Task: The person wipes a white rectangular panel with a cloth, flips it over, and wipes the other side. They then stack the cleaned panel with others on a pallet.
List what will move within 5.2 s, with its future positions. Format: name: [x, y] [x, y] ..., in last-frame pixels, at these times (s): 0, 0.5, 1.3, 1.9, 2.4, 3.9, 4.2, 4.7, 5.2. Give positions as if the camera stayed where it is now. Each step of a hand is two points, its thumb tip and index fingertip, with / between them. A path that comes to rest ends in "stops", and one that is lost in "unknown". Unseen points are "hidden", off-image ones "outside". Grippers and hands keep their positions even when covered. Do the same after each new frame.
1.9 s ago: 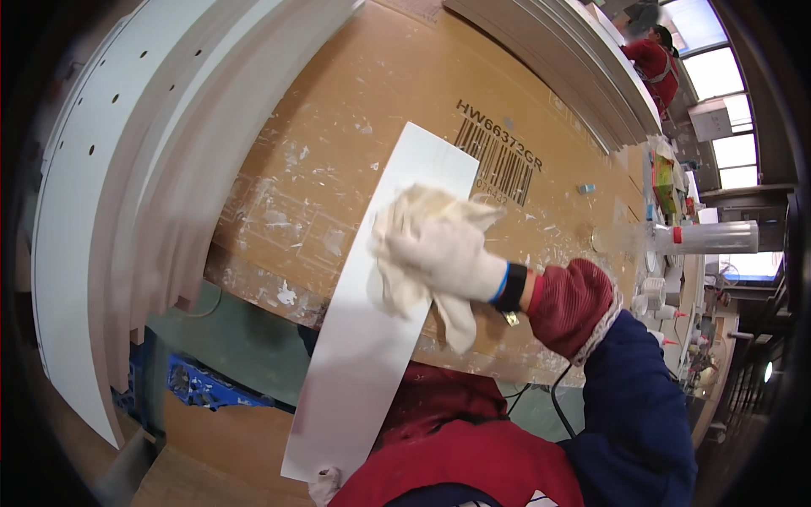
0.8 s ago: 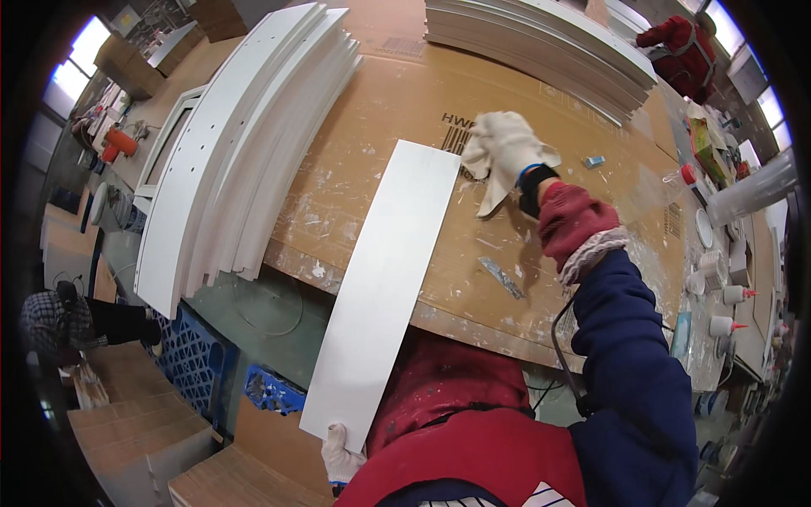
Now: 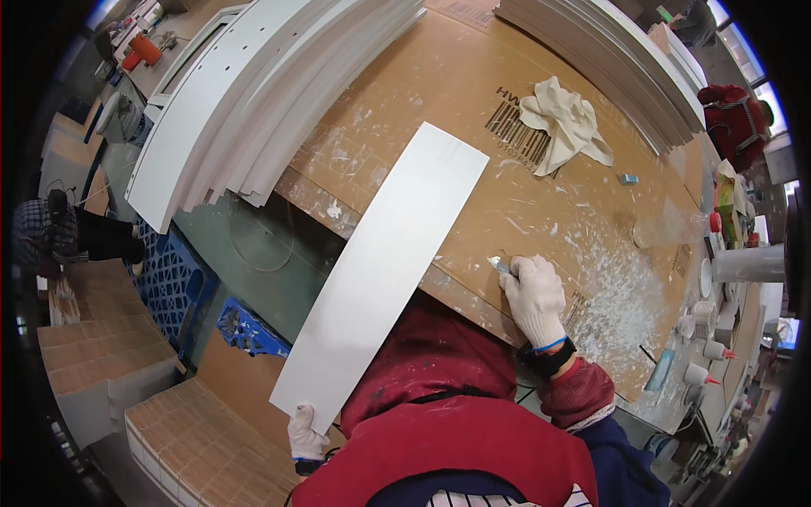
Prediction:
white rectangular panel: [383, 266] [393, 276] [413, 291] stops
thin metal scraper blade: [501, 266] [464, 157] [458, 149] [443, 176] [438, 179] [466, 145] [460, 155] [469, 144] [469, 131]
left hand: [304, 406]/[307, 395] [287, 412]/[306, 405] [287, 426]/[305, 423] [288, 422]/[301, 420] [311, 433]/[299, 428] [287, 423]/[300, 419] [287, 423]/[301, 420] [304, 428]/[295, 421] [288, 423]/[301, 420]
right hand: [505, 279]/[515, 272] [476, 171]/[475, 163] [470, 164]/[469, 160] [463, 185]/[459, 180] [450, 187]/[452, 185] [481, 155]/[480, 153] [479, 165]/[476, 162] [480, 159]/[478, 155] [481, 140]/[482, 138]

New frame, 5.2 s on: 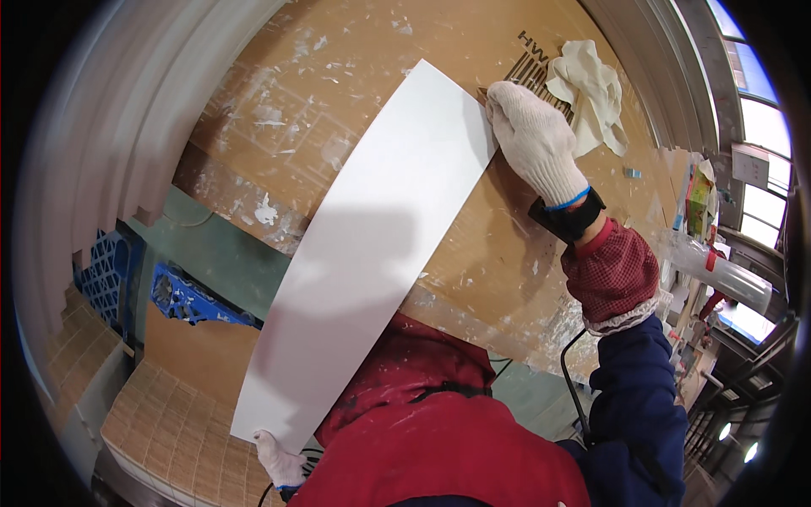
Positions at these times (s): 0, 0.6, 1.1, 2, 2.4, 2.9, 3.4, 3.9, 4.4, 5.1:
white rectangular panel: [364, 251] [364, 254] [363, 254] [360, 249] [356, 246] [353, 245] [346, 233] [355, 226] [374, 231] [367, 228]
cream wiping cloth: [589, 95] [589, 95] [589, 95] [589, 95] [589, 95] [589, 95] [578, 95] [410, 242] [406, 216] [392, 226]
thin metal scraper blade: [484, 91] [456, 107] [470, 96] [447, 116] [408, 169] [493, 184] [557, 201] stops
left hand: [257, 433]/[265, 418] [254, 435]/[266, 421] [282, 442]/[263, 422] [256, 432]/[265, 417] [254, 428]/[264, 416] [251, 429]/[261, 412] [250, 425]/[262, 400] [274, 408]/[280, 403] [287, 411]/[290, 414] [289, 410]/[282, 411]
right hand: [494, 104]/[494, 100] [475, 126]/[470, 116] [479, 114]/[476, 108] [455, 140]/[457, 136] [425, 186]/[430, 178] [481, 118]/[483, 121] [583, 90]/[601, 69] [394, 206]/[404, 202] [393, 246]/[385, 220] [374, 264]/[351, 245]

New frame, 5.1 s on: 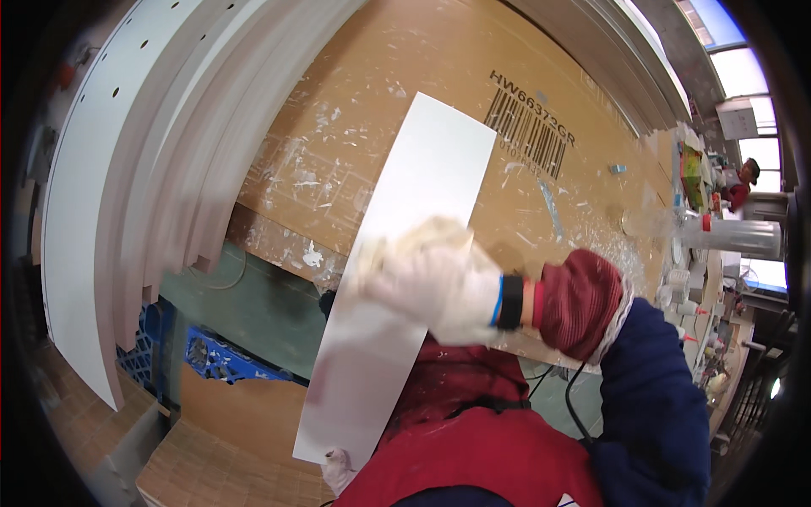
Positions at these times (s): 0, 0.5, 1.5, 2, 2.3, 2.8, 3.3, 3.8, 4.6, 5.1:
white rectangular panel: [393, 273] [369, 266] [381, 264] [390, 268] [380, 303] [371, 267] [369, 246] [386, 285] [384, 329] [399, 248]
cream wiping cloth: [418, 253] [520, 170] [501, 104] [346, 410] [576, 255] [588, 263] [350, 389] [472, 381] [466, 360] [377, 377]
left hand: [338, 451]/[330, 453] [316, 433]/[319, 416] [346, 417]/[343, 400] [311, 406]/[333, 382] [314, 416]/[336, 378] [312, 421]/[314, 391] [281, 416]/[321, 377] [330, 417]/[307, 398] [309, 423]/[311, 396] [318, 430]/[295, 398]
right hand: [408, 289]/[386, 276] [503, 101]/[495, 81] [468, 80]/[462, 56] [392, 448]/[366, 458] [561, 234]/[554, 199] [612, 222]/[607, 189] [360, 409]/[336, 399] [490, 342]/[438, 320] [478, 287]/[460, 288] [350, 434]/[311, 437]

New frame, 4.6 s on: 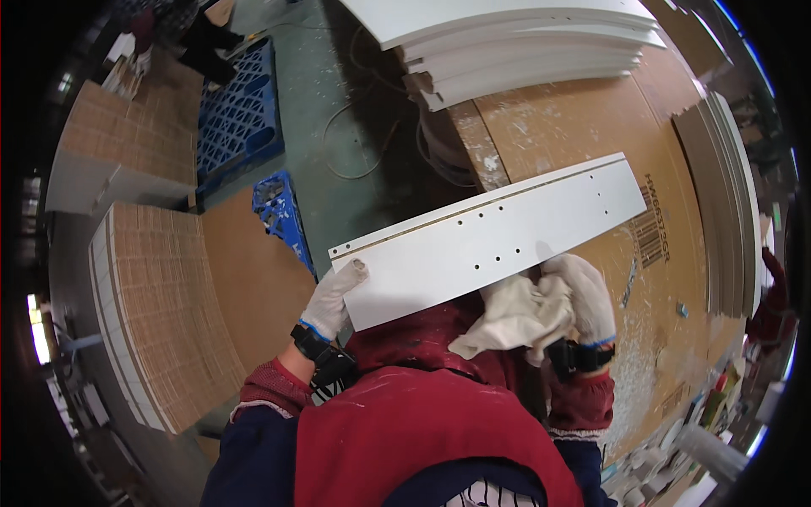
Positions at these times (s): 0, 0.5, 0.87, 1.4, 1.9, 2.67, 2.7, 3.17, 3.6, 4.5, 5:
white rectangular panel: [494, 238] [528, 219] [491, 239] [485, 237] [483, 237] [523, 198] [520, 197] [540, 205] [544, 204] [503, 210] [504, 216]
cream wiping cloth: [520, 314] [450, 263] [571, 220] [609, 225] [426, 268] [511, 234] [520, 233] [573, 224] [490, 220] [536, 276] [626, 250]
left hand: [362, 259]/[378, 251] [362, 270]/[365, 241] [347, 287]/[350, 279] [314, 249]/[356, 252] [319, 246]/[359, 247] [379, 234]/[403, 225] [392, 238]/[416, 228] [465, 235]/[477, 222] [437, 261]/[446, 242] [334, 248]/[340, 257] [333, 256]/[346, 250]
right hand: [571, 262]/[554, 262] [399, 282]/[381, 246] [559, 195]/[566, 166] [619, 167]/[623, 153] [389, 295]/[352, 246] [545, 192]/[533, 161] [576, 182]/[559, 151] [566, 197]/[575, 163] [482, 232]/[460, 194] [535, 260]/[534, 231] [654, 229]/[657, 215]

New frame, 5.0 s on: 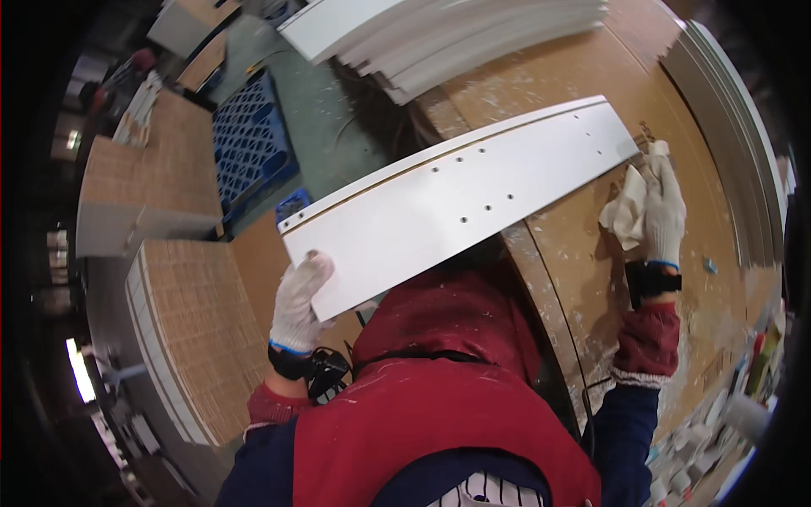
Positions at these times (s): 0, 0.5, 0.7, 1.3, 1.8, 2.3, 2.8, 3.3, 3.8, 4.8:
white rectangular panel: [475, 193] [448, 209] [458, 217] [520, 252] [510, 246] [490, 244] [459, 261] [461, 271] [466, 205] [440, 13]
cream wiping cloth: [630, 205] [388, 340] [530, 283] [523, 237] [694, 217] [680, 206] [691, 214] stops
left hand: [313, 258]/[329, 252] [332, 282]/[322, 244] [346, 288]/[351, 262] [348, 312]/[351, 294] [347, 314]/[352, 292] [352, 319]/[349, 291] [347, 301]/[357, 281] [355, 305]/[360, 281] [313, 275]/[318, 252] [261, 73]/[291, 110]
right hand: [654, 175]/[655, 159] [411, 371]/[372, 356] [543, 293]/[527, 255] [505, 271]/[473, 242] [703, 196]/[699, 177] [700, 185]/[706, 171] [480, 325]/[505, 244] [484, 350]/[469, 338] [630, 173]/[626, 177] outside

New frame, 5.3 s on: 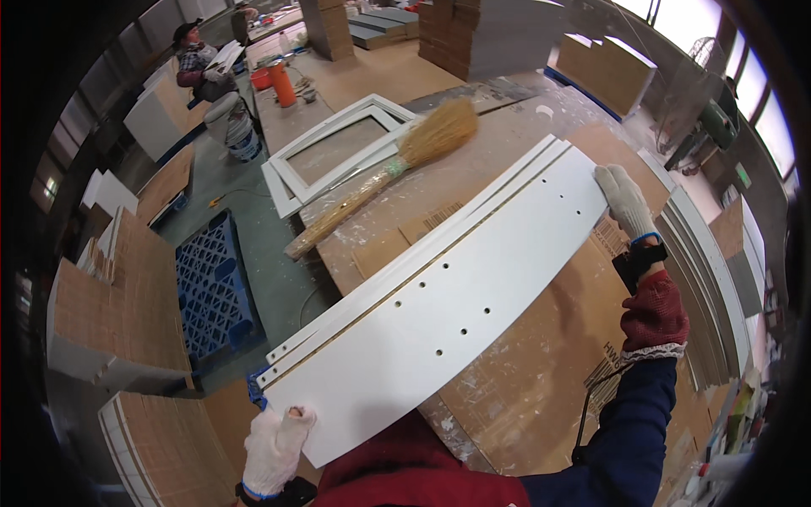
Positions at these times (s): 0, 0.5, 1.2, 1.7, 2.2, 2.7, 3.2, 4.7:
white rectangular panel: [444, 302] [475, 265] [487, 251] [435, 278] [483, 253] [453, 271] [475, 267] [456, 277]
left hand: [302, 407]/[302, 414] [291, 426]/[289, 417] [259, 368]/[272, 366] [256, 390]/[231, 339] [271, 381]/[257, 324] [255, 311]/[238, 240] [488, 198]/[481, 192] [518, 205]/[491, 211]
right hand: [603, 170]/[605, 177] [599, 162]/[602, 176] [619, 149]/[582, 154] [580, 203]/[574, 149] [601, 170]/[593, 151] [637, 199]/[624, 196] [501, 293]/[542, 230] [588, 237]/[581, 237]

